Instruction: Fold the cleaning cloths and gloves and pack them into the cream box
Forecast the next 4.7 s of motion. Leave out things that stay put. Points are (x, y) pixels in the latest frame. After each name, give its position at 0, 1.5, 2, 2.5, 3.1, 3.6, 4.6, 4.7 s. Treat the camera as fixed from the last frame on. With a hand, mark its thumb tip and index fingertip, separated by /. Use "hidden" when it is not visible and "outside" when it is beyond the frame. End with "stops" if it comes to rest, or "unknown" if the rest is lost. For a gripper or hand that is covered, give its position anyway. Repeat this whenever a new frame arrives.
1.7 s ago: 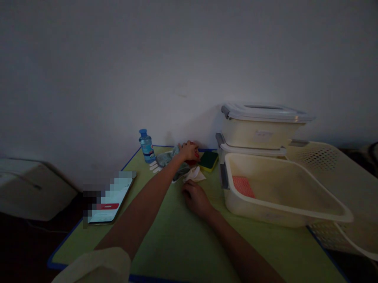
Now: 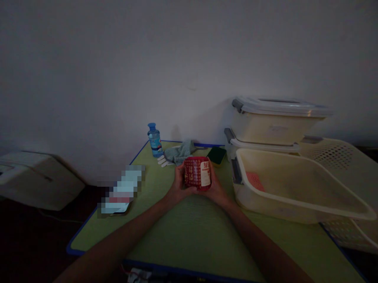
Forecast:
red patterned canister: (198, 174) (194, 174) (192, 170) stops
left hand: (196, 188)/(186, 163) (191, 176)/(184, 167) (189, 172)/(183, 166) stops
right hand: (193, 192)/(207, 156) (193, 193)/(205, 158) (194, 186)/(202, 158) (196, 184)/(200, 158) (195, 184)/(200, 159) (198, 181)/(201, 159) (203, 178)/(200, 161) (203, 178)/(199, 161)

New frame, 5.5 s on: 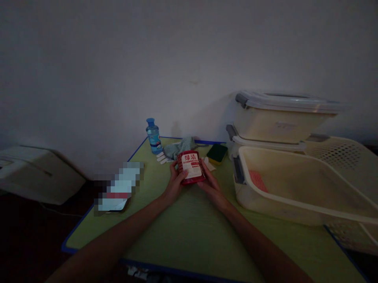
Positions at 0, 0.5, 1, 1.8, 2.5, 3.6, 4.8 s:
left hand: (188, 169)/(179, 161) (189, 170)/(180, 162) (189, 170)/(180, 161) (190, 170)/(180, 161) (188, 169)/(181, 160) (183, 162)/(190, 160) (183, 162)/(191, 162)
right hand: (198, 181)/(199, 158) (196, 180)/(200, 156) (197, 179)/(201, 157) (202, 175)/(201, 159) (199, 177)/(200, 158) (188, 188)/(193, 163) (192, 186)/(205, 156)

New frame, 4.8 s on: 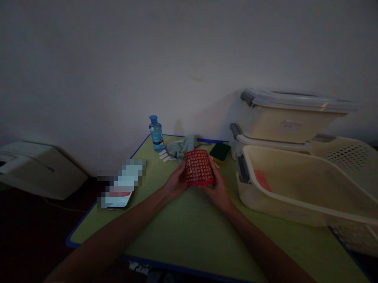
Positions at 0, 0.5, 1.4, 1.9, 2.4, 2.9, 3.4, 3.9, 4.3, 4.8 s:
red patterned canister: (198, 168) (198, 168) (199, 169) (198, 169) (197, 169) (195, 168) (196, 169) (201, 177) (201, 180) (201, 184)
left hand: (186, 160)/(194, 161) (187, 160)/(193, 159) (190, 164)/(187, 159) (188, 160)/(194, 162) (203, 188)/(196, 163) (203, 184)/(194, 160) (202, 186)/(194, 160) (201, 197)/(199, 165) (199, 193)/(200, 169) (199, 173)/(210, 178)
right hand: (196, 184)/(209, 155) (199, 182)/(209, 156) (193, 184)/(208, 155) (196, 182)/(209, 157) (193, 187)/(208, 156) (200, 180)/(206, 157) (205, 178)/(207, 159) (202, 187)/(210, 158) (206, 181)/(212, 164) (200, 180)/(210, 168)

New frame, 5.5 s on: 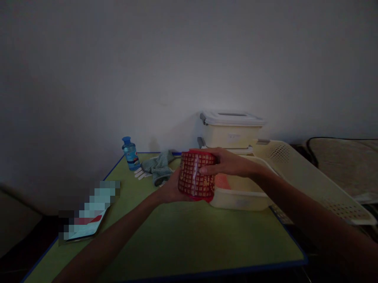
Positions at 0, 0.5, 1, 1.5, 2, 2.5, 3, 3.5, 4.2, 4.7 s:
red patterned canister: (197, 175) (230, 169) (251, 162) (246, 171) (244, 180) (247, 178) (246, 179) (246, 181) (246, 185) (243, 190)
left hand: (197, 201)/(198, 166) (231, 188)/(226, 164) (224, 182)/(226, 177) (224, 182)/(226, 186) (225, 183)/(227, 188) (224, 183)/(225, 190) (222, 183)/(220, 193) (222, 183)/(220, 193) (220, 185)/(215, 196) (213, 190)/(209, 199)
right hand: (199, 172)/(187, 159) (233, 163)/(220, 150) (252, 162)/(247, 144) (244, 180)/(239, 163) (248, 191)/(237, 170) (248, 178)/(239, 164) (247, 180)/(238, 171) (243, 182)/(238, 172) (241, 178)/(236, 176) (237, 181)/(232, 178)

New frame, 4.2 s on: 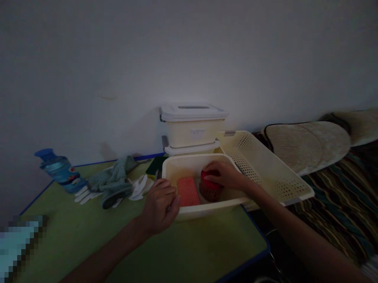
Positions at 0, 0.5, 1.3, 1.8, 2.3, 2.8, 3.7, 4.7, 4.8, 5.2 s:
red patterned canister: (211, 185) (206, 192) (207, 192) (207, 192) (207, 192) (207, 192) hidden hidden hidden hidden
white lid with grey handle: (194, 109) (194, 109) (195, 108) (195, 109) (197, 100) (204, 124) (200, 171) (199, 185) stops
left hand: (177, 195)/(173, 211) (168, 205)/(164, 217) (172, 112)/(165, 108) (175, 115)/(169, 116) (173, 112)/(163, 97) (162, 163)/(144, 126) (159, 209)/(150, 180) (159, 221)/(152, 192) (158, 221)/(152, 193) (151, 221)/(153, 194)
right hand: (206, 177)/(202, 175) (201, 182)/(197, 179) (226, 110)/(229, 117) (222, 112)/(221, 111) (228, 108)/(231, 99) (247, 146)/(264, 124) (238, 191)/(248, 171) (239, 205)/(247, 186) (239, 205)/(247, 187) (239, 209)/(245, 189)

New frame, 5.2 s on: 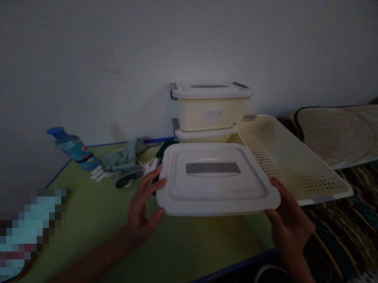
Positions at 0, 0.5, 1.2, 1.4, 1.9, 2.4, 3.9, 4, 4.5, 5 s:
white lid with grey handle: (214, 175) (214, 174) (214, 172) (214, 173) (214, 174) (214, 174) (213, 173) (213, 172) (216, 159) (219, 158)
cream box with grey latches: (214, 217) (214, 217) (214, 217) (214, 217) (214, 217) (214, 217) (214, 214) (213, 212) (216, 191) (219, 190)
left hand: (163, 207)/(165, 180) (155, 185)/(165, 184) (176, 173)/(160, 151) (175, 174)/(158, 147) (175, 174)/(155, 142) (176, 176)/(156, 140) (174, 173)/(158, 146) (176, 172)/(160, 149) (188, 160)/(170, 140) (193, 157)/(177, 133)
right hand: (263, 204)/(272, 182) (266, 204)/(271, 182) (254, 176)/(264, 158) (256, 176)/(266, 158) (256, 177)/(268, 154) (258, 178)/(260, 156) (256, 174)/(261, 157) (254, 173)/(257, 158) (253, 160)/(253, 148) (255, 158)/(253, 145)

